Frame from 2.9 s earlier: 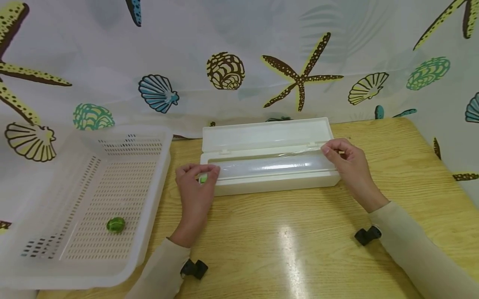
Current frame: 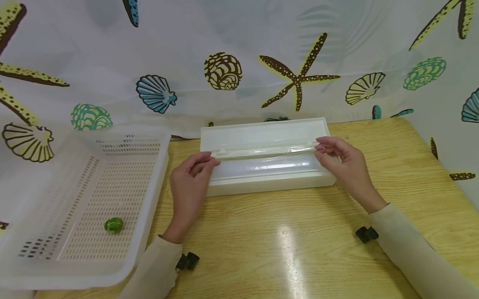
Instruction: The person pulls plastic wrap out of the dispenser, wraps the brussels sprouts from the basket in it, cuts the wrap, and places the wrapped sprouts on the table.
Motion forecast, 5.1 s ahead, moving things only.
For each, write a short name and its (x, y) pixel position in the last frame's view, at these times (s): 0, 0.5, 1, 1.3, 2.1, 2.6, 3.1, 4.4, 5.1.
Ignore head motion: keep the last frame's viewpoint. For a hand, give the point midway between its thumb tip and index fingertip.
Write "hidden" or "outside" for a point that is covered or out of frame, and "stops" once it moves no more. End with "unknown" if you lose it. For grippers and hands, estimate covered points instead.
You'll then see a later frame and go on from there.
right hand: (297, 148) (297, 151) (297, 152) (298, 151) (299, 148) (299, 147) (300, 147) (304, 146) (307, 146)

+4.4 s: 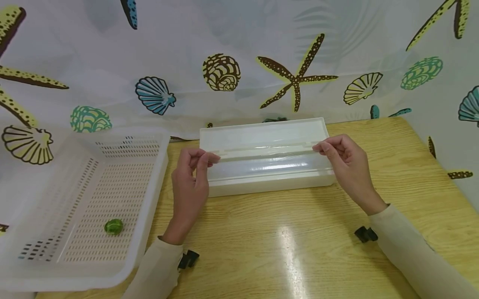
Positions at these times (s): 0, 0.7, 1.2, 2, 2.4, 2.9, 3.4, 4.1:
left hand: (199, 155) (197, 156) (195, 156) (193, 157) (192, 156) (190, 158) (188, 161) (186, 163)
right hand: (302, 146) (306, 146) (307, 146) (309, 145) (311, 144) (313, 145) (316, 144) (321, 145)

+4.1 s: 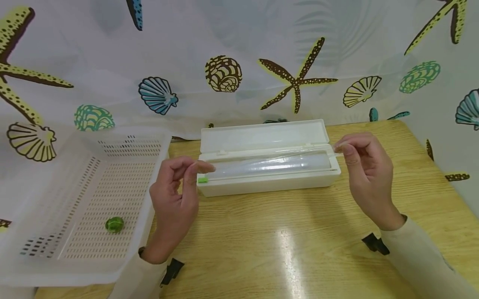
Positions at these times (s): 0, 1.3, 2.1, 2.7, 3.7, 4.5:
clear plastic wrap: (269, 161) (270, 166) (270, 174) (275, 187) (274, 204) (277, 212)
left hand: (188, 162) (186, 171) (189, 192) (203, 215) (203, 234) (205, 254)
right hand: (320, 146) (330, 151) (333, 158) (333, 173) (327, 210) (329, 234)

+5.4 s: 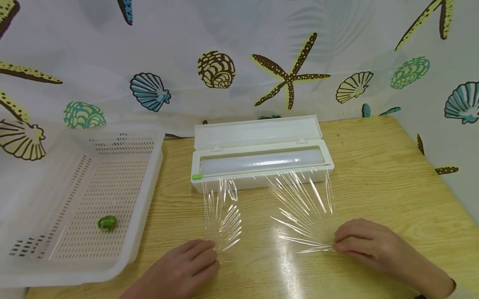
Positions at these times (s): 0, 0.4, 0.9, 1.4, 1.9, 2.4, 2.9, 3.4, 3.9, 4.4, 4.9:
left hand: (206, 264) (208, 260) (206, 250) (210, 253) (207, 256) (207, 255) (211, 247) (204, 232) (188, 214) (173, 203) (153, 195)
right hand: (317, 242) (312, 242) (308, 239) (306, 238) (308, 242) (312, 241) (312, 232) (312, 208) (311, 191) (319, 176) (312, 169)

